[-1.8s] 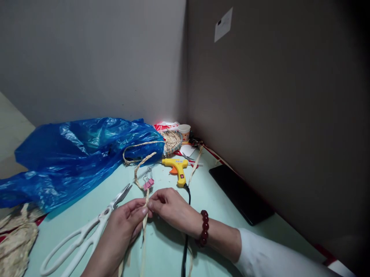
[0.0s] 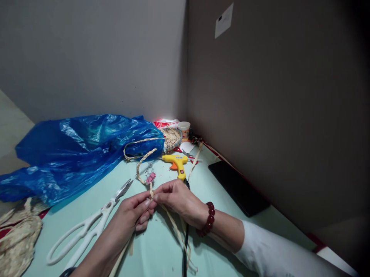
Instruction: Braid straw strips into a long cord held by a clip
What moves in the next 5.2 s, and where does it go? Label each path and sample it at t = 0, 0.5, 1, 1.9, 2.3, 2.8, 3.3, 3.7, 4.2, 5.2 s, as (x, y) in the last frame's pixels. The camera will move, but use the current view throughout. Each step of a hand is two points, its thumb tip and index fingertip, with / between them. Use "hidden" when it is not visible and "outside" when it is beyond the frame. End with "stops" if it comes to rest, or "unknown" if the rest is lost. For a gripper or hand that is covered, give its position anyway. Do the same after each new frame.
braided straw cord: (151, 192) (151, 192) (151, 193) (150, 196) (151, 195) (152, 195) (150, 197) stops
left hand: (159, 200)/(158, 197) (156, 201)/(152, 201) (156, 196)/(151, 210) (156, 199)/(151, 213) (156, 201)/(154, 215) (149, 205)/(151, 224) (160, 219)/(160, 237) (160, 201)/(156, 209) (156, 203)/(150, 217) (156, 205)/(152, 217)
right hand: (155, 200)/(148, 207) (154, 198)/(145, 201) (159, 201)/(153, 211) (146, 222)/(150, 222) (157, 202)/(154, 208) (157, 203)/(155, 209) (153, 206)/(150, 213) (154, 205)/(148, 209) (160, 207)/(158, 210) (176, 203)/(196, 210)

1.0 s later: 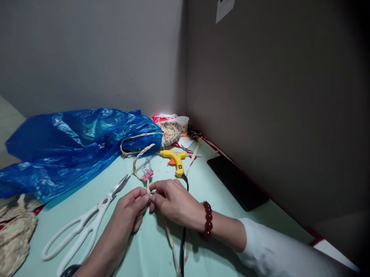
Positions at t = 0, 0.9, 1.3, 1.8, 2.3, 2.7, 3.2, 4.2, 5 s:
braided straw cord: (148, 189) (147, 191) (148, 191) (149, 191) (147, 193) (147, 191) (148, 196) (147, 194) (148, 192)
left hand: (153, 192)/(148, 206) (153, 195)/(148, 209) (153, 197)/(151, 210) (146, 201)/(148, 219) (157, 214)/(158, 232) (157, 197)/(153, 205) (153, 199)/(147, 213) (153, 201)/(149, 213) (154, 202)/(152, 212)
right hand: (156, 197)/(150, 206) (143, 218)/(147, 217) (154, 198)/(151, 204) (154, 198)/(152, 205) (150, 202)/(147, 209) (151, 201)/(145, 205) (157, 203)/(155, 206) (173, 198)/(194, 205) (151, 202)/(152, 209)

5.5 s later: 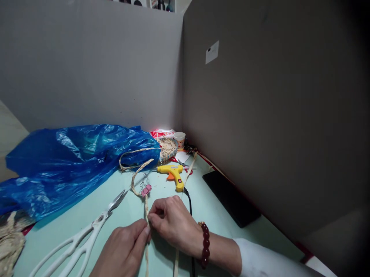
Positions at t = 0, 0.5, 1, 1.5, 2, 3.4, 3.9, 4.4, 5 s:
right hand: (154, 216)/(151, 224) (146, 221)/(148, 225) (150, 218)/(148, 228) (147, 219)/(150, 227) (155, 221)/(153, 224) (152, 221)/(152, 228) (156, 218)/(161, 229) (155, 246)/(150, 241) (147, 219)/(156, 233)

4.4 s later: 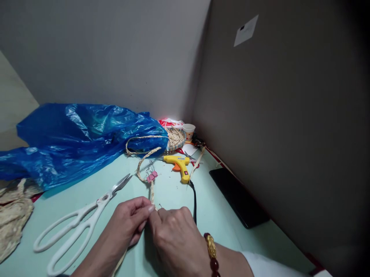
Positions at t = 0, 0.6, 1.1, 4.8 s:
left hand: (157, 202)/(152, 214) (153, 208)/(150, 220) (152, 208)/(144, 230) (154, 206)/(148, 210)
right hand: (157, 232)/(152, 226) (152, 205)/(160, 220) (156, 206)/(161, 224) (149, 210)/(151, 219)

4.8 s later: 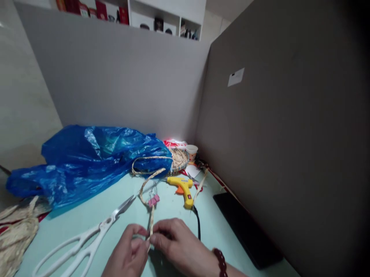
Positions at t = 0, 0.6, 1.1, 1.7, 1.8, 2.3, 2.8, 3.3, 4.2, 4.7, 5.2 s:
left hand: (156, 233)/(149, 238) (153, 244)/(151, 259) (156, 259)/(156, 267) (155, 232)/(151, 248) (155, 233)/(149, 249) (154, 244)/(144, 259) (156, 236)/(147, 257) (159, 242)/(152, 259) (157, 246)/(149, 262) (150, 246)/(144, 276) (146, 239)/(145, 257)
right hand: (151, 238)/(152, 248) (154, 239)/(159, 260) (152, 242)/(165, 258) (155, 241)/(151, 265) (155, 242)/(153, 266) (156, 262)/(152, 265) (151, 266)/(144, 271) (148, 246)/(150, 253) (149, 247)/(152, 257) (156, 242)/(153, 254) (149, 248)/(149, 255)

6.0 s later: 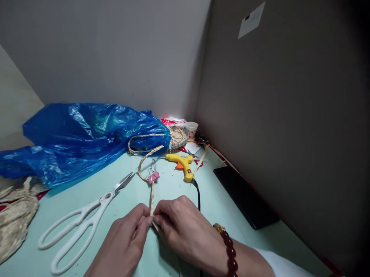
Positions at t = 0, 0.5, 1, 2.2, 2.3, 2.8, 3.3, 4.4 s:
left hand: (157, 216)/(149, 231) (158, 216)/(147, 233) (158, 216)/(150, 232) (151, 222)/(139, 259) (151, 229)/(144, 259) (145, 214)/(144, 220) (155, 215)/(151, 233) (154, 220)/(147, 238)
right hand: (160, 218)/(161, 230) (148, 245)/(148, 246) (154, 210)/(152, 214) (155, 215)/(153, 233) (155, 216)/(155, 237) (151, 219)/(147, 236) (152, 220)/(152, 215) (147, 218)/(147, 216)

